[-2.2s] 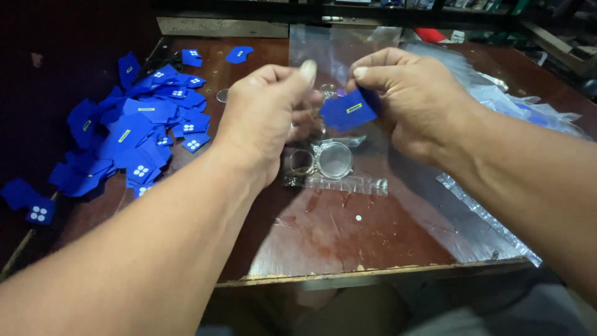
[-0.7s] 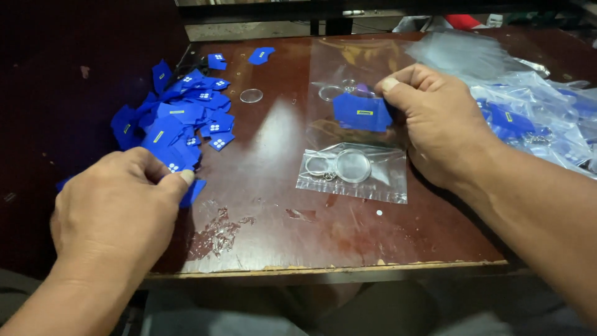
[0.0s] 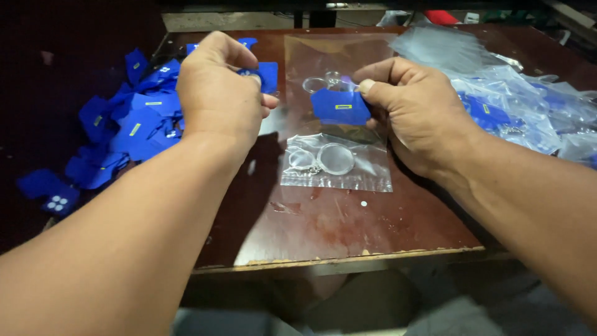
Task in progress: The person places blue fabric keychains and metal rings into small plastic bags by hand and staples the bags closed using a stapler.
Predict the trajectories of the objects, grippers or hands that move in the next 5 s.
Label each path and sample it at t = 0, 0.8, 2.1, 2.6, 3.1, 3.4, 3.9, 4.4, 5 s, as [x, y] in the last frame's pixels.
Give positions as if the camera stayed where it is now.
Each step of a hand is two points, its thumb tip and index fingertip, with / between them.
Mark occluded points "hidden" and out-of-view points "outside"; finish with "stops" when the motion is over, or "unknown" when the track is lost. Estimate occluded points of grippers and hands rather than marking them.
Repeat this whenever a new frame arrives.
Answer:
clear plastic bag with key ring and blue fabric: [337, 116] [320, 120] [320, 122] [329, 117] stops
blue fabric piece with four white dots: [264, 77] [315, 77] [366, 24] [341, 18] [334, 33] [344, 28] [333, 39] [324, 52] [322, 52]
left hand: [245, 87]/[255, 66] [309, 83]/[318, 81] [296, 66]/[293, 84] [305, 69]/[299, 90] [306, 68]/[299, 89] [311, 74]/[300, 90] [306, 68]/[299, 87] [306, 68]/[302, 84] [305, 72]/[305, 83]
right hand: [360, 86]/[359, 79] [336, 97]/[332, 89] [361, 26]/[376, 23] [333, 16]/[349, 15] [338, 37]/[345, 37] [349, 20]/[356, 18] [340, 39]/[345, 48] [338, 66]/[337, 72] [335, 66]/[337, 74]

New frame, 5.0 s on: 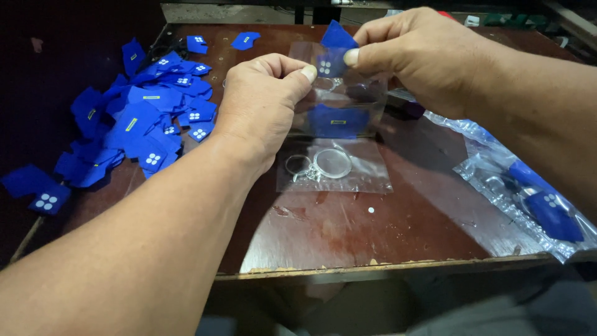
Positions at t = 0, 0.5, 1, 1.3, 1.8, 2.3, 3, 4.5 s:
blue fabric piece with four white dots: [334, 50] [360, 13] [343, 56] [349, 20] [357, 19] [361, 25] [365, 20] [358, 75]
left hand: [314, 71]/[314, 83] [318, 69]/[310, 92] [317, 70]/[311, 87] [313, 70]/[309, 89] [322, 76]/[308, 86] [313, 66]/[306, 84] [320, 71]/[305, 82] [315, 68]/[302, 83]
right hand: [345, 65]/[348, 74] [367, 18]/[372, 19] [353, 66]/[356, 75] [360, 29]/[364, 32] [366, 19]/[364, 28] [372, 38]/[382, 45] [376, 26]/[377, 27] [347, 39]/[350, 55]

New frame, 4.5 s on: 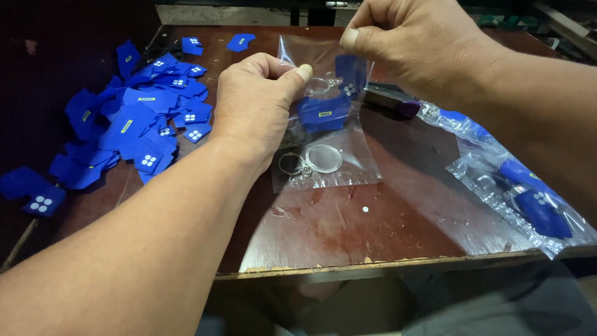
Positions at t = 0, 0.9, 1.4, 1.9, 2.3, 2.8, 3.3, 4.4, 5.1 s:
clear plastic bag with key ring and blue fabric: [326, 116] [331, 90] [329, 73] [329, 63] [359, 68] [357, 102] [372, 105] [338, 153] [353, 168]
blue fabric piece with four white dots: [351, 76] [364, 40] [347, 59] [338, 81] [344, 87] [346, 106] [374, 107] [318, 169] [335, 179]
left hand: [309, 69]/[296, 84] [304, 38]/[297, 58] [316, 66]/[308, 85] [333, 50]/[320, 64] [347, 47]/[341, 68] [352, 73]/[343, 89] [326, 164]/[333, 143] [309, 124]/[310, 129] [331, 161]/[331, 159]
right hand: [340, 40]/[343, 56] outside/[368, 10] outside [350, 33]/[361, 47] [364, 52]/[373, 62] [372, 94]/[378, 104] [398, 102]/[394, 101] [377, 127]/[370, 124] [379, 133]/[371, 130]

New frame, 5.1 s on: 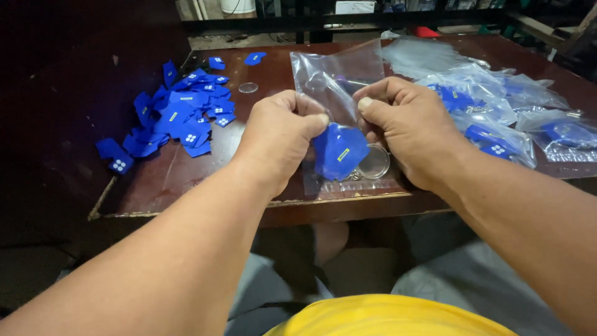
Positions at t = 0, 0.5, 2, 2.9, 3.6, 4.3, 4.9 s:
clear plastic bag with key ring and blue fabric: [341, 129] [330, 137] [336, 142] [346, 153] [349, 154] [346, 150] [344, 137]
blue fabric piece with four white dots: [328, 138] [320, 136] [319, 147] [323, 155] [328, 158] [328, 156] [325, 138]
left hand: [324, 122]/[323, 119] [311, 116]/[317, 113] [311, 115]/[313, 104] [341, 122]/[322, 129] [340, 132]/[328, 133] [329, 121]/[323, 126] [316, 116]/[321, 98]
right hand: [359, 103]/[354, 102] [340, 117]/[327, 94] [381, 68]/[352, 88] [333, 91]/[344, 99] [338, 81]/[348, 80] [333, 108]/[344, 109] [346, 116]/[338, 106]

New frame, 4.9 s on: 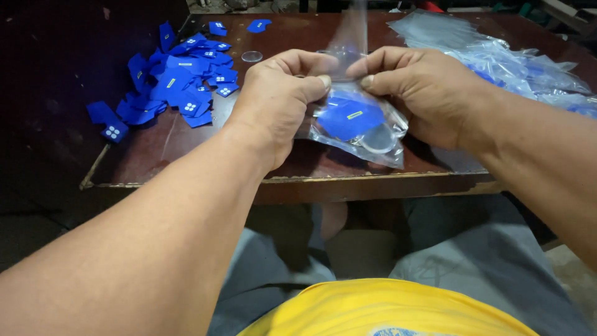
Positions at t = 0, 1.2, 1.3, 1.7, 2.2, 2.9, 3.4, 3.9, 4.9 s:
clear plastic bag with key ring and blue fabric: [357, 110] [361, 133] [363, 135] [360, 128] [347, 121] [343, 116] [341, 121] [349, 119] [350, 112]
blue fabric piece with four white dots: [336, 110] [340, 125] [340, 129] [338, 125] [331, 119] [328, 117] [329, 120] [331, 119] [338, 108]
left hand: [328, 85]/[335, 65] [327, 101]/[358, 86] [324, 99]/[357, 88] [321, 77]/[335, 56] [323, 87]/[327, 96] [318, 85]/[320, 92] [321, 82]/[320, 94] [322, 99]/[324, 95] [344, 85]/[337, 87]
right hand: [360, 88]/[352, 76] [368, 98]/[354, 85] [376, 75]/[348, 89] [351, 98]/[360, 77] [350, 95]/[348, 82] [355, 73]/[353, 77] [324, 67]/[324, 68] [341, 90]/[341, 83] [351, 81]/[351, 74]

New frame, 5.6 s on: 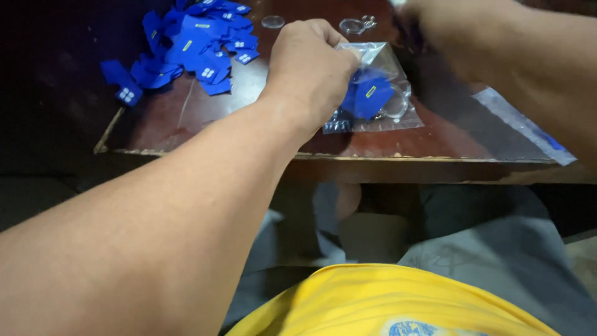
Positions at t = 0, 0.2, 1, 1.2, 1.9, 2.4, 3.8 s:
clear plastic bag with key ring and blue fabric: [375, 89] [402, 96] [423, 106] [428, 104] [426, 101] [423, 111] [452, 10]
blue fabric piece with four white dots: [356, 91] [387, 96] hidden hidden hidden hidden hidden
purple and black stapler: [407, 23] [417, 13] [415, 18] [423, 17] [427, 22] [420, 27] [423, 66]
left hand: [347, 60]/[349, 65] [374, 55]/[371, 65] [400, 66]/[398, 66] [408, 61]/[403, 54] [415, 52]/[406, 58] [410, 70]/[405, 72] [350, 42]/[337, 43]
right hand: [402, 28]/[412, 41] [404, 35]/[399, 41] outside/[428, 3] outside/[428, 0] outside outside/[418, 21] outside

